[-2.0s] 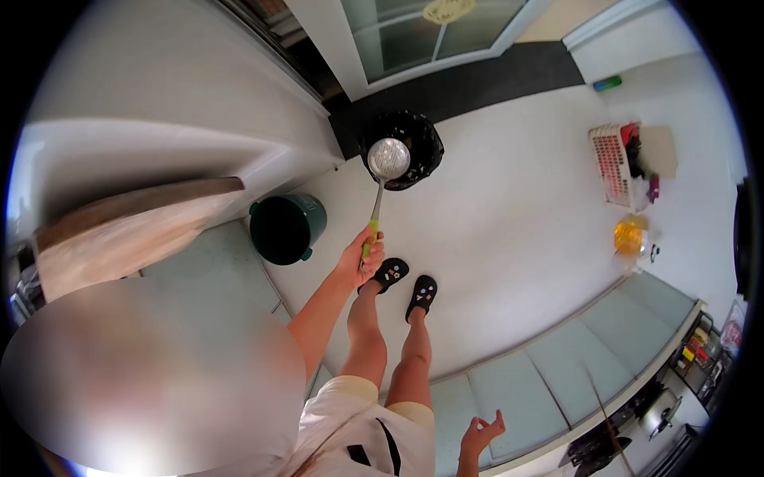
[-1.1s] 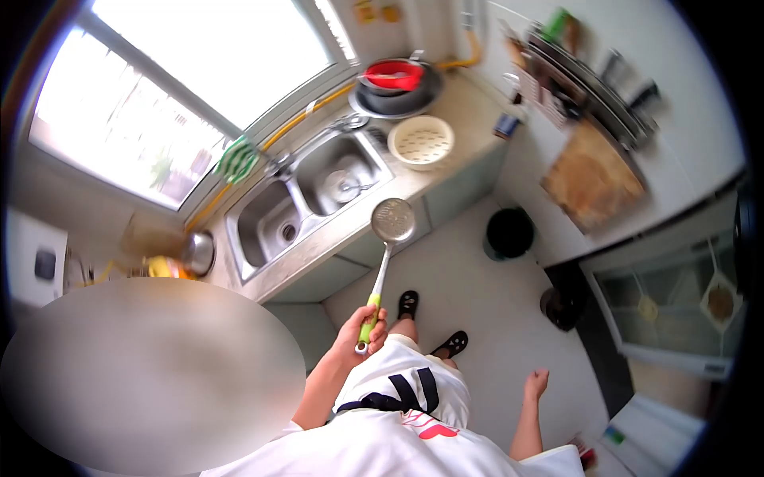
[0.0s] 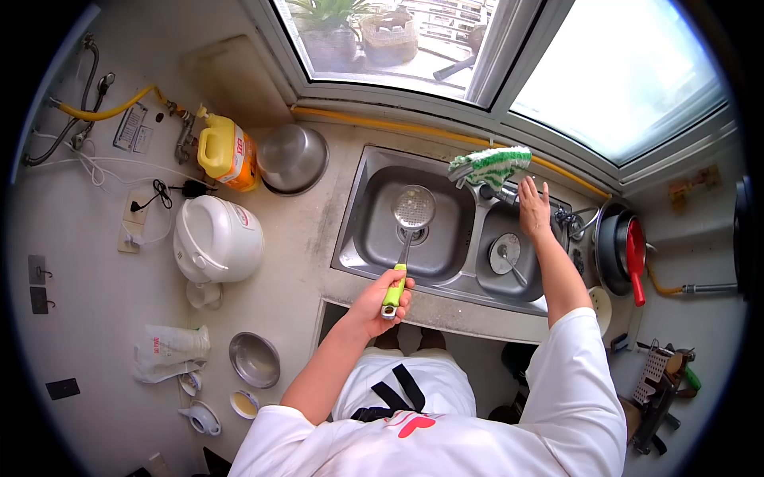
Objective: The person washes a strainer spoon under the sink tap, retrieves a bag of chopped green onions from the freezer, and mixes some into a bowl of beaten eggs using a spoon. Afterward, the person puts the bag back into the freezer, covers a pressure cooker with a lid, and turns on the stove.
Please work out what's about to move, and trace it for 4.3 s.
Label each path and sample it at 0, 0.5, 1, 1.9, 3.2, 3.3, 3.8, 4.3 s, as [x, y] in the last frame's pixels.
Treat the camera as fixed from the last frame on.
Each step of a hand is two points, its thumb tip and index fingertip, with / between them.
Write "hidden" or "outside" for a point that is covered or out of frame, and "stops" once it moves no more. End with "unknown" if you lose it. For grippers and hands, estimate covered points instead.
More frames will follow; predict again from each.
strainer spoon with green handle: [406, 242] [415, 237] [415, 236] [405, 234] [409, 225] [408, 224] [386, 223] [405, 231]
left hand: [403, 269]/[410, 284] [417, 248]/[420, 257] [418, 246]/[421, 257] [414, 252]/[421, 265] [410, 256]/[413, 270] [410, 255]/[413, 269] [393, 264]/[393, 277] [407, 270]/[406, 284]
right hand: [527, 206]/[523, 184] [523, 215]/[523, 191] [470, 225]/[468, 202] [419, 198]/[414, 194] [436, 205]/[424, 181] [430, 202]/[420, 179] [426, 213]/[424, 204] [418, 200]/[413, 199]

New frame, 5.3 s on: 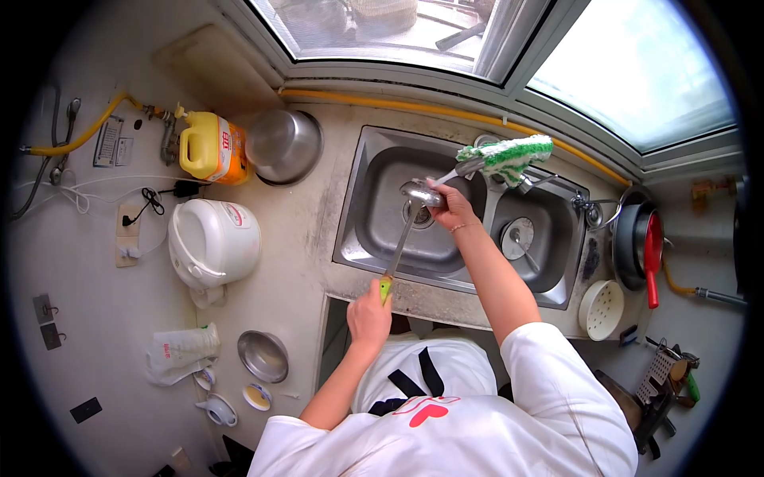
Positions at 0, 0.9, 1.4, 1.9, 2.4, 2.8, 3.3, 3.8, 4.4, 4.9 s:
strainer spoon with green handle: [403, 235] [423, 221] [440, 206] [415, 199] [403, 215] [404, 219] [383, 256] [354, 236] [455, 276] [541, 286]
left hand: [389, 298]/[379, 287] [397, 189]/[419, 199] [439, 174]/[431, 181] [412, 221]/[405, 215] [392, 237]/[386, 229] [390, 271]/[387, 278] [386, 277]/[389, 289] [369, 296]/[353, 294] [428, 327]/[413, 315] [511, 325]/[499, 324]
right hand: [434, 178]/[430, 180] [449, 166]/[438, 173] [457, 179]/[446, 196] [454, 160]/[449, 163] [459, 169]/[456, 176] [459, 160]/[446, 159] [467, 192]/[460, 187] [518, 173]/[529, 157] [528, 196]/[537, 175] [540, 166]/[533, 165]

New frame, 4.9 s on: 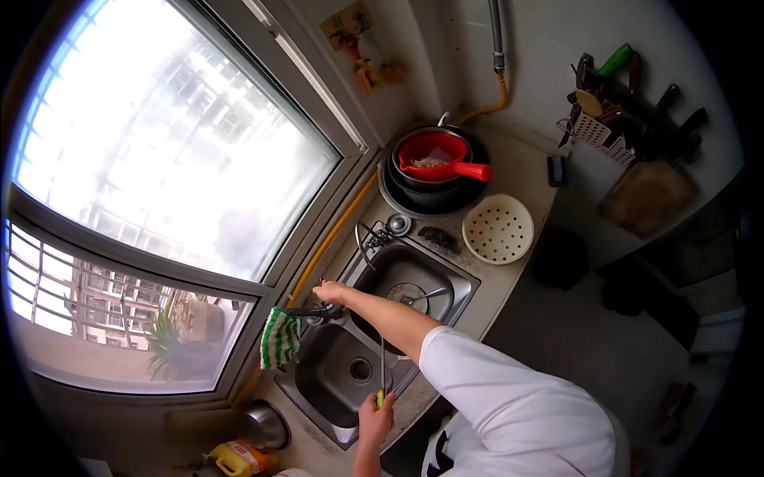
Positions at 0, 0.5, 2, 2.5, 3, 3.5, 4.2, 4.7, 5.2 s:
strainer spoon with green handle: [382, 352] [399, 244] hidden hidden hidden hidden hidden hidden hidden
left hand: [394, 395]/[390, 402] [430, 266]/[436, 268] outside outside outside outside [609, 466]/[616, 460] [701, 391]/[701, 383] unknown
right hand: [314, 296]/[321, 292] [420, 262]/[425, 252] [339, 474]/outside outside outside outside outside unknown

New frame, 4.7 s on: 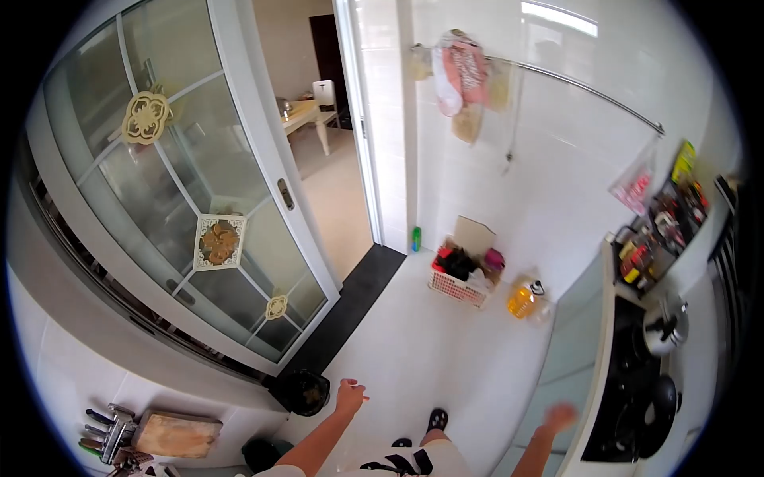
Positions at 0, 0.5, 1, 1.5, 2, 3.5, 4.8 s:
left hand: [363, 386]/[356, 382] [343, 290]/[346, 294] [329, 193]/[330, 198] [319, 117]/[314, 119] [266, 131]/[258, 134] [170, 176]/[163, 175] [164, 199]/[161, 194]
right hand: [564, 406]/[568, 404] [534, 261]/[538, 262] [405, 139]/[408, 135] [331, 122]/[332, 113] [278, 113]/[278, 111] [178, 173]/[175, 171] [175, 192]/[175, 189]

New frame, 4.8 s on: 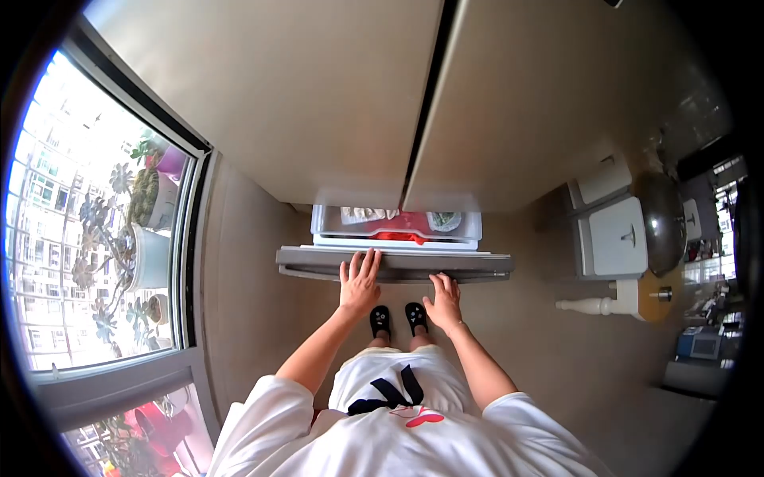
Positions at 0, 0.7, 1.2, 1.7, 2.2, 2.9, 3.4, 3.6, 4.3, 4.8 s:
freezer drawer: [394, 261] [389, 319] [391, 330] [386, 323] [385, 290] [377, 279] [377, 279] hidden hidden hidden
bag of chopped green onions: [444, 221] [441, 250] [391, 290] [324, 322] [297, 324] [391, 419] [502, 474] [540, 476] outside outside
left hand: [377, 290]/[378, 252] [381, 341]/[376, 313] [388, 302]/[385, 286] [302, 325]/[309, 317] [275, 331]/[284, 320] [391, 430]/[383, 420] [507, 473]/[497, 472] outside/[539, 475] outside outside
right hand: [426, 299]/[432, 277] [424, 262]/[462, 239] [391, 325]/[415, 261] [399, 340]/[411, 295] [405, 299]/[410, 263] [363, 385]/[357, 384] outside/[491, 475] outside outside outside

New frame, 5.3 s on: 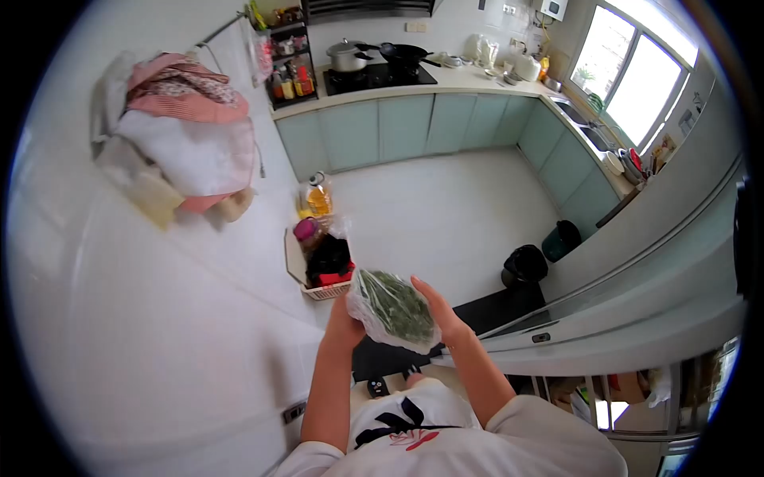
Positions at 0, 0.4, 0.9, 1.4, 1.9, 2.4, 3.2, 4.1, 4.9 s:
bag of chopped green onions: [394, 310] [407, 209] [452, 105] [466, 71] [487, 70] [492, 61] [490, 56] [481, 80] [478, 79]
left hand: [354, 284]/[372, 276] [359, 201]/[363, 202] [449, 122]/[460, 114] [462, 78]/[465, 76] [492, 75]/[490, 72] [499, 64]/[498, 61] [491, 52]/[490, 51] [473, 75]/[471, 75] [473, 82]/[470, 81]
right hand: [415, 279]/[394, 289] [421, 185]/[400, 199] [466, 110]/[454, 105] [481, 76]/[468, 72] [499, 75]/[488, 71] [502, 67]/[494, 64] [499, 60]/[489, 60] [488, 81]/[487, 87] [483, 79]/[484, 77]

